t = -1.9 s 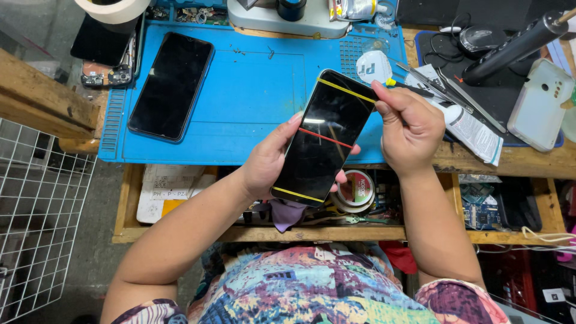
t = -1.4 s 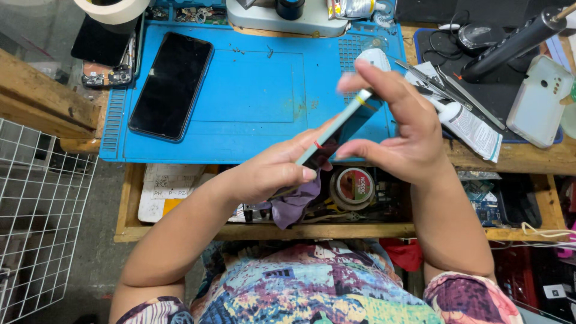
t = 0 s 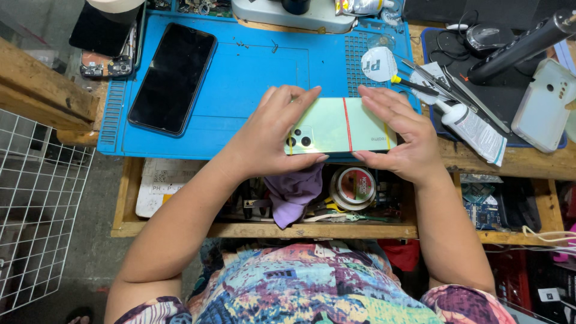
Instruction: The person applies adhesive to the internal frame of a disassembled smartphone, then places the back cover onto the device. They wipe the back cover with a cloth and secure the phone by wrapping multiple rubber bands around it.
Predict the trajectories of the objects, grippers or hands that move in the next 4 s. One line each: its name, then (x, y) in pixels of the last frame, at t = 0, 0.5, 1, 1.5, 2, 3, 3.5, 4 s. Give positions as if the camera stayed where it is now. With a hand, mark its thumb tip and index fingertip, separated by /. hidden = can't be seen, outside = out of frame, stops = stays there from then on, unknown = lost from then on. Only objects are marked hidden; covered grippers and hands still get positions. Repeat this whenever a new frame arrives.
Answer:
mint green smartphone with rubber bands: (340, 126) (339, 127) (344, 132) (349, 134) (350, 137) (337, 118) stops
left hand: (321, 160)/(320, 88) (319, 159)/(320, 90) (309, 157)/(335, 104) (306, 149)/(335, 108) (307, 140)/(335, 111) (313, 147)/(315, 83) stops
right hand: (356, 156)/(361, 101) (352, 159)/(359, 106) (365, 155)/(378, 108) (375, 134)/(378, 117) (377, 140)/(372, 121) (351, 148)/(357, 87) (345, 148)/(355, 94) (366, 137)/(359, 109)

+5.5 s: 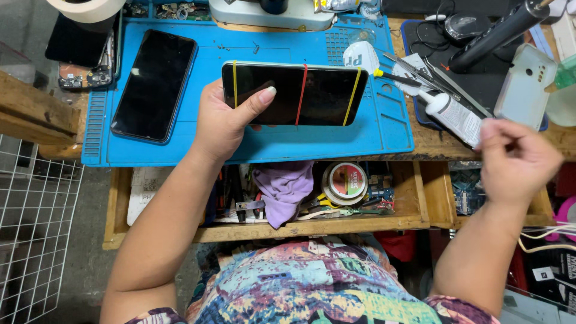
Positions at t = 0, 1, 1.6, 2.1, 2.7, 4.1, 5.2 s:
mint green smartphone with rubber bands: (296, 95) (299, 97) (296, 104) (298, 109) (297, 111) (311, 101) (315, 103)
left hand: (270, 93)/(269, 88) (273, 97)/(273, 88) (278, 107)/(278, 92) (280, 117)/(280, 102) (283, 119)/(283, 105) (267, 101)/(285, 91) (270, 106)/(289, 94)
right hand: (487, 131)/(489, 127) (367, 157)/(397, 119) (305, 134)/(324, 77) (309, 133)/(325, 91) (309, 130)/(322, 92) (302, 127)/(332, 77) (309, 127)/(339, 84)

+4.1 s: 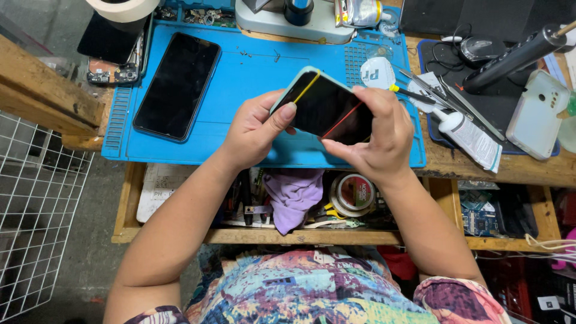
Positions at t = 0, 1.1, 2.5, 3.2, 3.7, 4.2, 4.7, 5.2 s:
mint green smartphone with rubber bands: (335, 113) (339, 115) (334, 112) (328, 103) (305, 103) (337, 86) (372, 62) (339, 84)
left hand: (292, 111)/(309, 102) (295, 116)/(312, 104) (289, 105)/(306, 105) (314, 132)/(304, 83) (294, 103)/(300, 85) (278, 92)/(294, 79) (299, 119)/(292, 117) (320, 129)/(317, 96)
right hand: (323, 137)/(359, 92) (329, 138)/(365, 99) (326, 141)/(358, 91) (312, 145)/(354, 76) (319, 144)/(334, 94) (341, 125)/(350, 89) (372, 97)/(379, 69) (349, 117)/(351, 89)

